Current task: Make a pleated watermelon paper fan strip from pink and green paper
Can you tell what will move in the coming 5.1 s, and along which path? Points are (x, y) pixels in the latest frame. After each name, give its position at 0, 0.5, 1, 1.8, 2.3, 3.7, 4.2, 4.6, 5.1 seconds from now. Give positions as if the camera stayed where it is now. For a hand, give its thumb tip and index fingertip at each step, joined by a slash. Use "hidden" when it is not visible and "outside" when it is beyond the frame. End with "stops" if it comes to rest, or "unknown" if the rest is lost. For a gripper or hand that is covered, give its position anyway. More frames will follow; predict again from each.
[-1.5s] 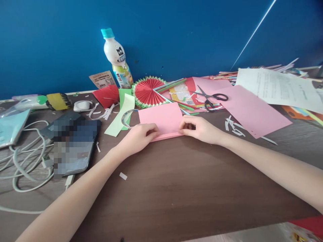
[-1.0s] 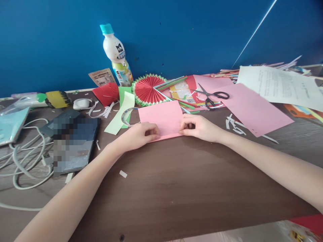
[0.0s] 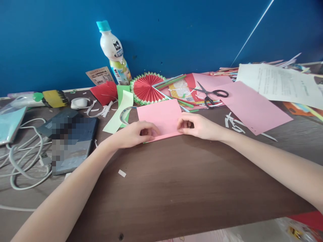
pink paper with green edge strips: (160, 119) (160, 119) (160, 119) (160, 119) (160, 118) (161, 119) (161, 119) (165, 123) (181, 159)
left hand: (153, 138)/(158, 136) (153, 138)/(159, 137) (153, 138)/(163, 136) (151, 138)/(166, 138) (153, 136)/(166, 140) (152, 139)/(162, 140) (151, 136)/(153, 138) (154, 132)/(154, 137) (156, 127)/(158, 131)
right hand: (179, 131)/(180, 131) (180, 131)/(180, 131) (181, 131)/(176, 133) (184, 132)/(169, 139) (182, 132)/(170, 139) (191, 129)/(185, 131) (183, 134)/(184, 134) (183, 127)/(185, 130) (184, 119)/(185, 123)

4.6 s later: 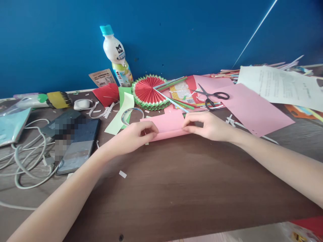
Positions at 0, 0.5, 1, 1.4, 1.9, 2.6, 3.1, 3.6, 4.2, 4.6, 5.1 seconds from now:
pink paper with green edge strips: (166, 125) (182, 161) (174, 160) (175, 162) (174, 161) (174, 158) (174, 158) (174, 158) (175, 159) stops
left hand: (155, 134)/(155, 138) (157, 129)/(159, 133) (152, 136)/(154, 139) (149, 138)/(155, 141) (145, 140)/(153, 141) (147, 136)/(164, 134) (149, 136)/(165, 137) (150, 137)/(164, 137) (149, 139)/(157, 138) (155, 135)/(153, 137) (157, 138)/(159, 136)
right hand: (184, 129)/(185, 132) (184, 121)/(185, 125) (184, 131)/(180, 134) (184, 131)/(183, 137) (187, 132)/(182, 137) (186, 129)/(174, 132) (184, 131)/(170, 135) (187, 129)/(171, 135) (188, 131)/(171, 135) (180, 132)/(175, 134) (181, 130)/(181, 132)

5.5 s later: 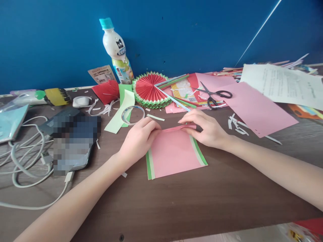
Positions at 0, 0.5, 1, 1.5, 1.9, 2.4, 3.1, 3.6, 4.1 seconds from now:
pink paper with green edge strips: (175, 151) (173, 144) (170, 128) (166, 119) (165, 121) stops
left hand: (156, 129)/(158, 133) (159, 131)/(163, 129) (153, 128)/(162, 127) (158, 133)/(158, 135) (156, 134)/(159, 137) (157, 136)/(158, 139) (154, 135)/(155, 138) (153, 137)/(149, 140) (152, 138)/(150, 139)
right hand: (185, 127)/(180, 126) (187, 127)/(179, 127) (192, 125)/(181, 125) (181, 132)/(179, 134) (180, 130)/(185, 133) stops

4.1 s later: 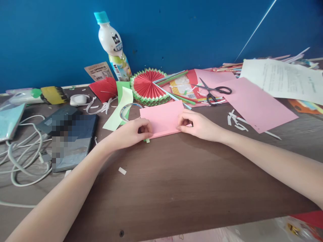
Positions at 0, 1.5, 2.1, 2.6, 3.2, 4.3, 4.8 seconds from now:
left hand: (151, 135)/(149, 136) (152, 136)/(149, 137) (149, 134)/(166, 134) (146, 136)/(167, 137) (146, 135)/(166, 137) (152, 135)/(155, 135) (153, 140)/(150, 138)
right hand: (178, 128)/(183, 129) (184, 128)/(187, 130) (185, 129)/(189, 130) (182, 130)/(180, 128) (191, 128)/(169, 137) (187, 128)/(178, 136) (183, 130)/(179, 134)

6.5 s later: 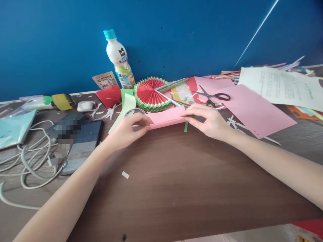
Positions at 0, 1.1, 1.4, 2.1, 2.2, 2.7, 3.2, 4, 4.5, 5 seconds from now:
pink paper with green edge strips: (166, 118) (175, 146) (177, 149) (177, 149) (177, 150) (178, 150) (177, 149) (179, 151) stops
left hand: (150, 127)/(151, 127) (152, 129)/(154, 126) (153, 134)/(155, 129) (151, 130)/(154, 130) (152, 131)/(154, 130) (151, 134)/(151, 135) (151, 133)/(152, 135) (154, 138)/(153, 138) (154, 137)/(152, 138) (152, 138)/(154, 139)
right hand: (187, 118)/(180, 118) (185, 123)/(180, 123) (185, 124)/(180, 125) (184, 126)/(181, 126) stops

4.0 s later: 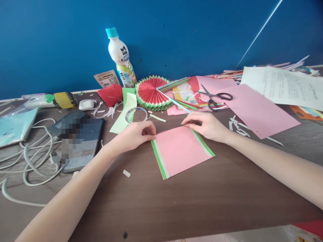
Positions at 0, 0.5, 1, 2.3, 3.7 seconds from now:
left hand: (156, 137)/(154, 137) (155, 136)/(153, 137) (153, 137)/(155, 138) (150, 132)/(159, 132) (155, 134)/(167, 133)
right hand: (186, 125)/(183, 126) (187, 124)/(183, 126) (187, 125)/(183, 127) (189, 127)/(178, 129) (187, 129)/(171, 133)

